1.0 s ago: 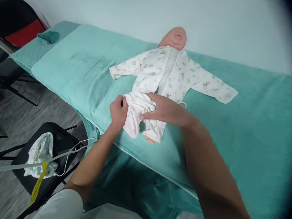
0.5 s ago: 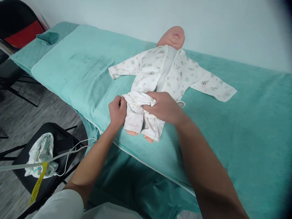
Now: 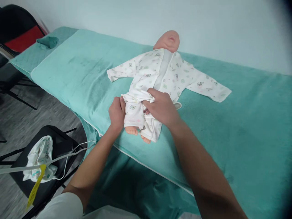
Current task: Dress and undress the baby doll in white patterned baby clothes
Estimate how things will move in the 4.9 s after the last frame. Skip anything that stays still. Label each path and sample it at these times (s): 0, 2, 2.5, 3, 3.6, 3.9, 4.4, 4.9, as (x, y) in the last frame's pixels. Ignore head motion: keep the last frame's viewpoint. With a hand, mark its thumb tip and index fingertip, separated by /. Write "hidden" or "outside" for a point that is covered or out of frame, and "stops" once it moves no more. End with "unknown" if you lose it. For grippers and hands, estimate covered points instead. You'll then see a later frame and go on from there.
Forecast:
white patterned baby pants: (141, 113) (141, 118) (140, 120) (144, 119) (146, 110) (148, 110) stops
white patterned baby shirt: (162, 74) (163, 81) (161, 76) stops
left hand: (122, 97)/(121, 105) (108, 85)/(105, 84) (127, 106)/(129, 99) (130, 106)/(126, 105) (136, 74)/(134, 76) (136, 74)/(134, 77) (139, 75)/(137, 82) (138, 77)/(137, 80)
right hand: (145, 101)/(146, 102) (212, 98)/(225, 106) (156, 114)/(157, 110) (158, 101)/(163, 101) (173, 86)/(174, 85) (169, 84)/(174, 95) (165, 97)/(167, 95) unknown

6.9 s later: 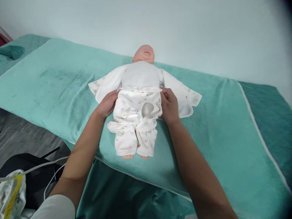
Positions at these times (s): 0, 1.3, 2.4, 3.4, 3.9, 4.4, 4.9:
white patterned baby pants: (137, 120) (136, 117) (140, 117) (139, 119) (137, 116) (136, 115) (135, 115)
left hand: (125, 93)/(127, 94) (123, 93)/(124, 93) (118, 92)/(120, 96) (121, 103)/(124, 93) (123, 88)/(121, 82) (123, 82)/(124, 84) (121, 83)/(122, 80)
right hand: (159, 91)/(158, 94) (149, 98)/(148, 99) unknown

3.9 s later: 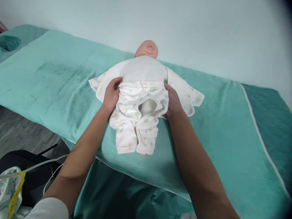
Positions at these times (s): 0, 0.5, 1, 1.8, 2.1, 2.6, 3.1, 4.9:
white patterned baby pants: (139, 116) (138, 115) (137, 114) (135, 112) (134, 113) (136, 109) (135, 111) (139, 106)
left hand: (125, 85)/(123, 80) (125, 80)/(126, 82) (124, 80)/(124, 77) (127, 74)/(126, 71) (131, 74)/(132, 72) (136, 64)/(133, 67) (135, 66)/(131, 70) unknown

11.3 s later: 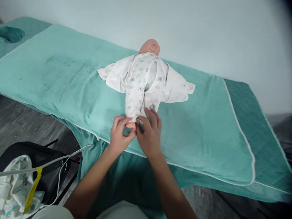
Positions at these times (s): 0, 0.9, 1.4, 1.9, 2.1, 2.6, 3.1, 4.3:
white patterned baby pants: (144, 89) (146, 89) (146, 92) (147, 94) (147, 94) (149, 93) (149, 94) (147, 96)
left hand: (132, 127)/(133, 119) (141, 125)/(148, 119) (144, 127)/(146, 126) (127, 112)/(130, 109) (125, 98)/(128, 91) (139, 95)/(139, 87) (132, 98)/(129, 100) (110, 89)/(110, 84)
right hand: (139, 123)/(136, 119) (151, 126)/(151, 124) (155, 129)/(155, 127) (166, 122)/(164, 120) (159, 105)/(157, 98) (151, 99)/(148, 99) (156, 106)/(152, 108) (161, 87)/(162, 93)

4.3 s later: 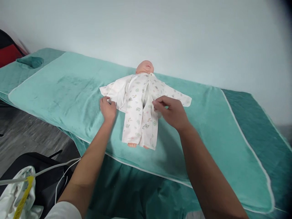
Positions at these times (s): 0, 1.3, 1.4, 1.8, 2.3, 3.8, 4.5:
white patterned baby shirt: (145, 92) (138, 93) (138, 92) (139, 90) (144, 88) (147, 90) (144, 92)
left hand: (111, 103)/(110, 99) (112, 95)/(111, 98) (113, 95)/(112, 97) (131, 97)/(130, 98) (138, 90)/(141, 91) (148, 70)/(148, 72) (147, 72)/(147, 73)
right hand: (153, 103)/(155, 108) (134, 82)/(136, 80) (136, 79)/(136, 78) (136, 73)/(135, 74) (153, 77)/(154, 79) (150, 73)/(148, 72) (145, 77)/(147, 75)

